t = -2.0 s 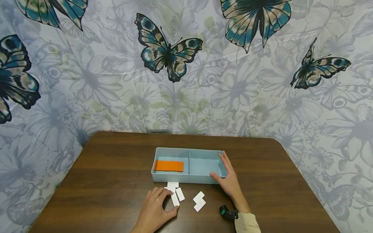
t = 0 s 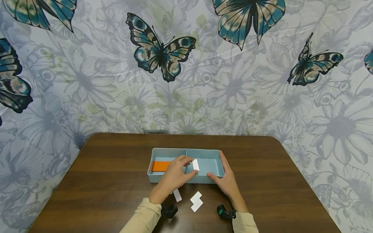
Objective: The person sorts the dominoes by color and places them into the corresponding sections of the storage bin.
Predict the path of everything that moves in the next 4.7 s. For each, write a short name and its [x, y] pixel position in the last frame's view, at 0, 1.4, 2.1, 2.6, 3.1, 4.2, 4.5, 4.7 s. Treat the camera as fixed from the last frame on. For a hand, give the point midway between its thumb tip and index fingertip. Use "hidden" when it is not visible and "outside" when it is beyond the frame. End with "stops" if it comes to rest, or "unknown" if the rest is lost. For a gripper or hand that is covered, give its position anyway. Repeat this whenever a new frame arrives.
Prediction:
white domino: [195, 164] [213, 162] [215, 167] stops
left hand: [196, 167] [213, 165] [215, 169] [216, 170] [216, 165] [199, 157] [190, 161] [184, 166]

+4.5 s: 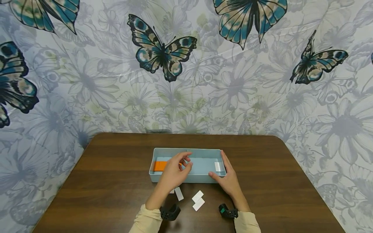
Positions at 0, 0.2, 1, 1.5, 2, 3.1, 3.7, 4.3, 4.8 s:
white domino: [179, 194] [179, 194] [179, 194] [179, 194] [179, 194] [181, 193] [182, 195] [184, 192] [186, 181]
left hand: [192, 160] [186, 165] [172, 187] [166, 193] [170, 192] [182, 196] [183, 197] [186, 195] [188, 184]

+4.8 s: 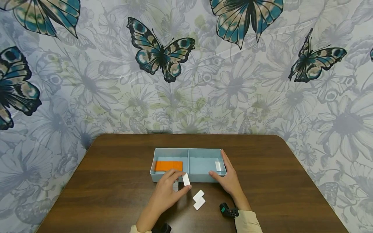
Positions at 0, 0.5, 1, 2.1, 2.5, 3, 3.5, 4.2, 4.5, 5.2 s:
white domino: [186, 180] [190, 170] [193, 166] [200, 160] [204, 161] [206, 161] [209, 162] [212, 163] stops
left hand: [188, 183] [192, 173] [195, 168] [202, 162] [206, 164] [207, 164] [210, 165] [214, 167] stops

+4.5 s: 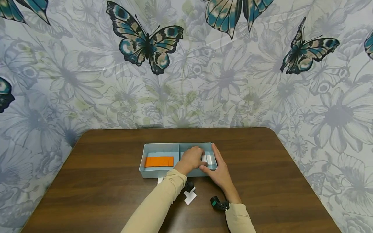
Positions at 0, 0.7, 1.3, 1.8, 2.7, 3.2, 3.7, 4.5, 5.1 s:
left hand: [206, 162] [207, 162] [204, 157] [197, 152] [181, 166] [180, 178] [190, 192] [191, 198] [193, 196]

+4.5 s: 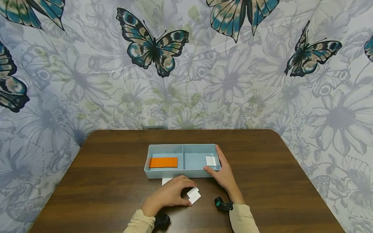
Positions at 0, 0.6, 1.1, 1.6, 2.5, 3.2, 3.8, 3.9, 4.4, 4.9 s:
white domino: [195, 197] [197, 196] [201, 196] [199, 193] [199, 187] [195, 168] [195, 161] [196, 160] [198, 158] [201, 158]
left hand: [195, 197] [197, 196] [202, 199] [201, 196] [202, 190] [197, 171] [197, 163] [198, 162] [200, 161] [202, 161]

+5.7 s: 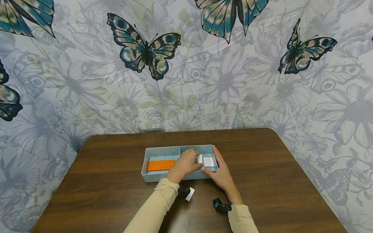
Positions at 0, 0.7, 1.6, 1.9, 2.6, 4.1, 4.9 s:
left hand: [201, 162] [202, 163] [202, 165] [203, 165] [203, 157] [196, 170] [192, 188]

